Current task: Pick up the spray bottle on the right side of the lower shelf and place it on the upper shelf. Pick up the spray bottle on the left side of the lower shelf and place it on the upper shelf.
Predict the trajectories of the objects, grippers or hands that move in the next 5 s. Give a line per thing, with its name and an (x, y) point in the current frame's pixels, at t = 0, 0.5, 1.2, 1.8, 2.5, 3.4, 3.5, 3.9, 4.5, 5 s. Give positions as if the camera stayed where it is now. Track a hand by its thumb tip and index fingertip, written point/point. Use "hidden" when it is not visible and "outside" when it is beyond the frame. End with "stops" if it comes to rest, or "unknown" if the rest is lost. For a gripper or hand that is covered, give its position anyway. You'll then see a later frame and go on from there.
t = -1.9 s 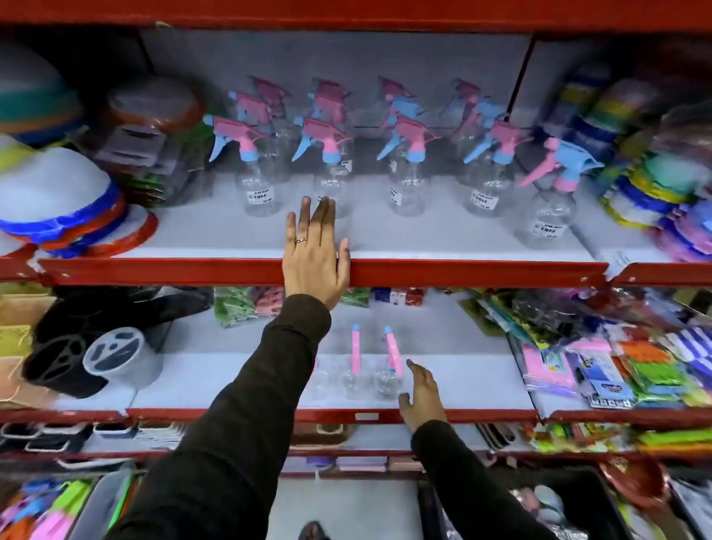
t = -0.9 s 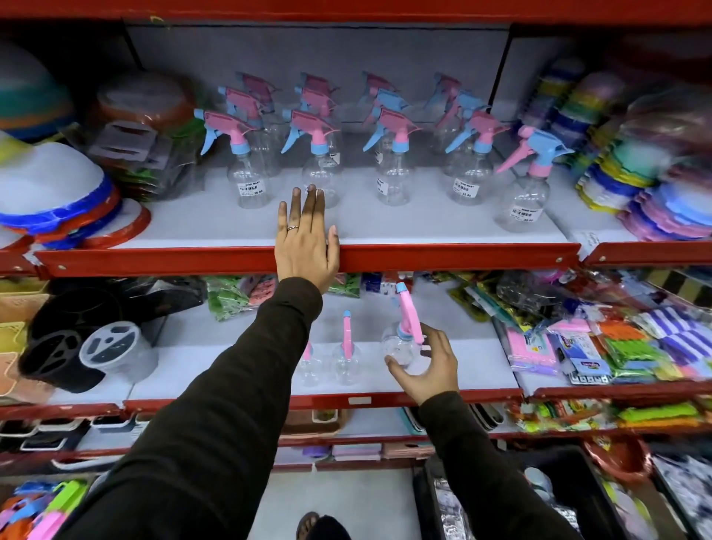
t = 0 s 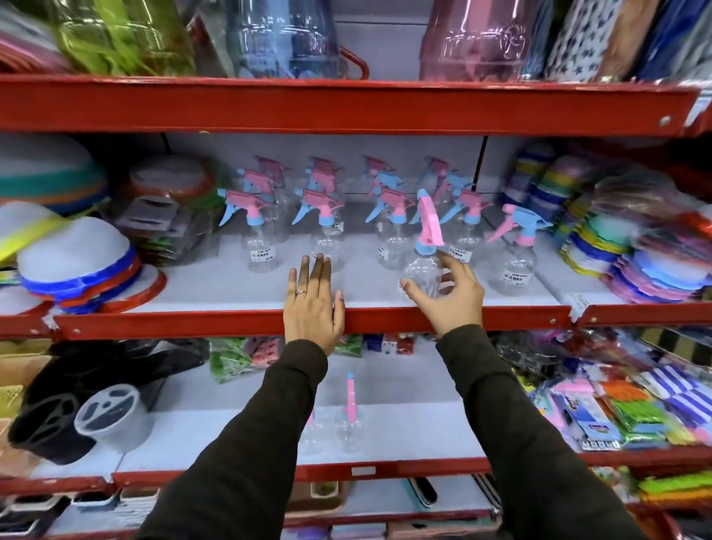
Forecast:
clear spray bottle with pink head: (424, 255) (403, 260) (404, 255) stops
clear spray bottle with pink head: (350, 420) (350, 420) (350, 420) (350, 420) (350, 420) (353, 412) (357, 411) (346, 374) (326, 256) (321, 259)
left hand: (337, 292)/(323, 261) (337, 292)/(323, 261) (338, 293)/(322, 261) (338, 292)/(323, 260) (304, 296)/(290, 265) (265, 290)/(251, 261) stops
right hand: (405, 282)/(432, 254) (389, 280)/(418, 255) (386, 273)/(420, 250) (391, 273)/(413, 247) (368, 328)/(369, 302) (333, 434)/(356, 416) (335, 428)/(358, 411) (321, 395)/(353, 369) (300, 276)/(333, 257) (302, 278)/(335, 259)

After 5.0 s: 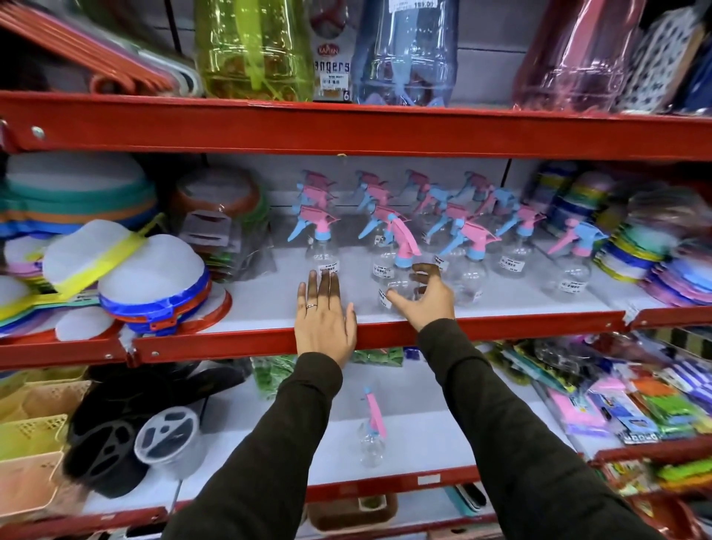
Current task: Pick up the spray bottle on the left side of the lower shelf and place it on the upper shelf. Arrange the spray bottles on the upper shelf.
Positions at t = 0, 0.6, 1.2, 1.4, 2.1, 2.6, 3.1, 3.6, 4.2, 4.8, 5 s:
clear spray bottle with pink head: (373, 434) (373, 434) (373, 434) (373, 434) (373, 434) (375, 427) (370, 421) (365, 364) (339, 272) (328, 272) (327, 273)
left hand: (349, 303)/(329, 274) (349, 304)/(328, 275) (349, 303)/(328, 276) (348, 304)/(327, 277) (314, 312)/(295, 283) (293, 311)/(277, 284) stops
right hand: (385, 291)/(411, 272) (387, 291)/(415, 262) (388, 290)/(413, 263) (390, 290)/(422, 261) (396, 369)/(395, 355) (359, 453)/(376, 426) (345, 440)/(369, 417) (343, 392)/(369, 357) (320, 295)/(343, 270) (308, 301)/(345, 275) (315, 302)/(341, 273)

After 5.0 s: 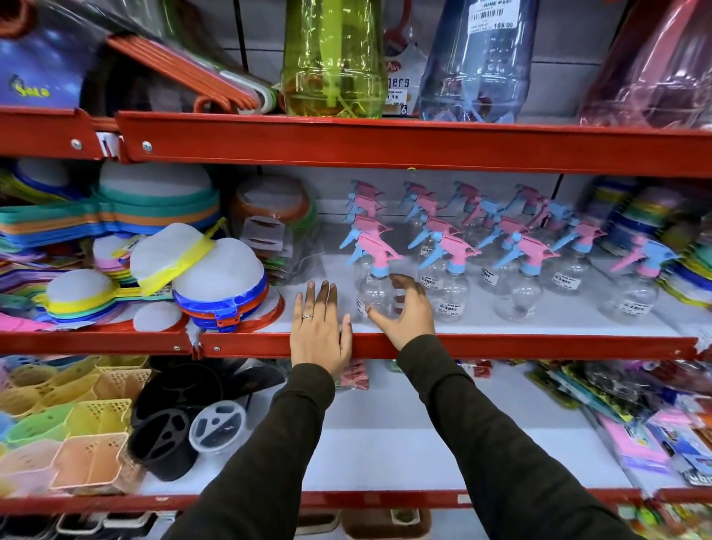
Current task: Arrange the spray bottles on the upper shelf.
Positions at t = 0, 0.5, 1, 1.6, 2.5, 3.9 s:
left hand: (345, 317)/(329, 291) (349, 314)/(329, 290) (364, 290)/(363, 293) (369, 293)/(360, 286) (447, 294)/(434, 282) (520, 297)/(498, 282)
right hand: (366, 308)/(391, 282) (369, 305)/(393, 278) (389, 299)/(395, 284) (383, 304)/(396, 285) (481, 303)/(485, 286) (566, 303)/(564, 287)

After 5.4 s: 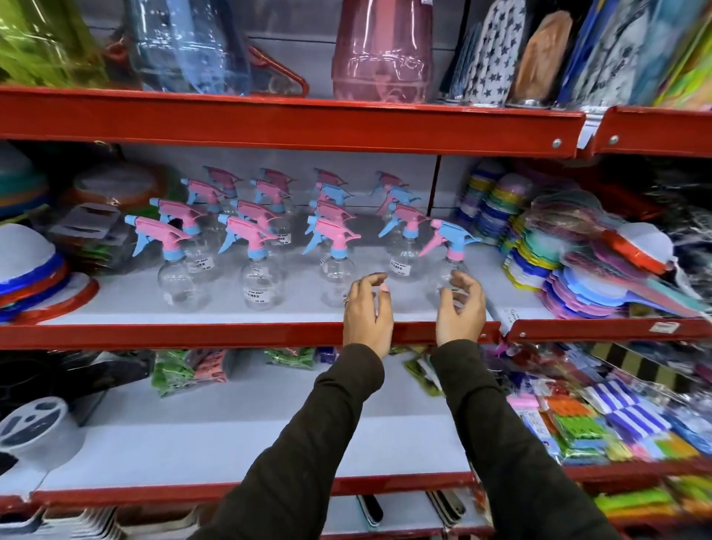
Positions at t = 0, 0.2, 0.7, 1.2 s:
clear spray bottle with blue head: (451, 268) (451, 268) (428, 269) (422, 269)
left hand: (382, 287)/(386, 279) (415, 277)/(412, 272) (423, 272)/(413, 271) (417, 276)/(404, 268)
right hand: (446, 291)/(452, 275) (466, 285)/(477, 273) (442, 281)/(444, 270) (434, 282)/(435, 271)

